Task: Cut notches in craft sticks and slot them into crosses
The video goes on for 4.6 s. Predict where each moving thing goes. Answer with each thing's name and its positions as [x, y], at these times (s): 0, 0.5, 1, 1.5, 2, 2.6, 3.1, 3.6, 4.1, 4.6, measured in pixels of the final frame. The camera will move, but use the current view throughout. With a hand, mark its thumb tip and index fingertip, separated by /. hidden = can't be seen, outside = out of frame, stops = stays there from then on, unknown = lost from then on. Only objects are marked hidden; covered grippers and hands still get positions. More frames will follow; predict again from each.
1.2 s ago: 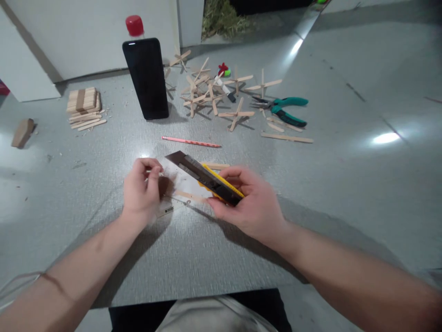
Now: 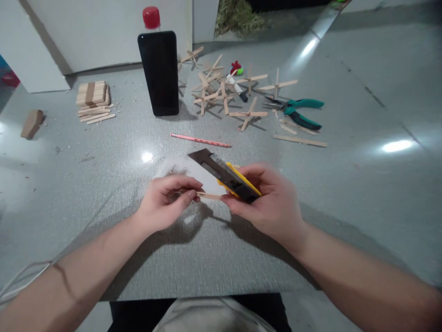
yellow and black utility knife: [227, 175] [226, 166] [261, 147] [269, 157] stops
wooden craft stick: [209, 196] [209, 189] [178, 164] [181, 164] [187, 166] [193, 167] [198, 173] [193, 173] [196, 175] [193, 172]
wooden craft stick: [227, 166] [227, 166] [227, 166] [219, 167] [203, 178] [211, 183] [224, 187] [220, 185] [223, 188] [219, 187]
left hand: [196, 194]/[201, 190] [193, 192]/[203, 193] [181, 173]/[180, 173] [184, 179]/[183, 171] [189, 182]/[189, 173] [195, 187]/[197, 176] [202, 191]/[204, 183] [198, 189]/[199, 185] [198, 189]/[200, 186] [196, 186]/[196, 184]
right hand: [220, 197]/[232, 182] [219, 189]/[230, 173] [258, 153]/[269, 158] [233, 167]/[233, 173] [222, 184]/[218, 189] [226, 186]/[219, 192] [233, 190]/[226, 200] [228, 190]/[221, 198] [233, 189]/[228, 199] [226, 191]/[219, 199]

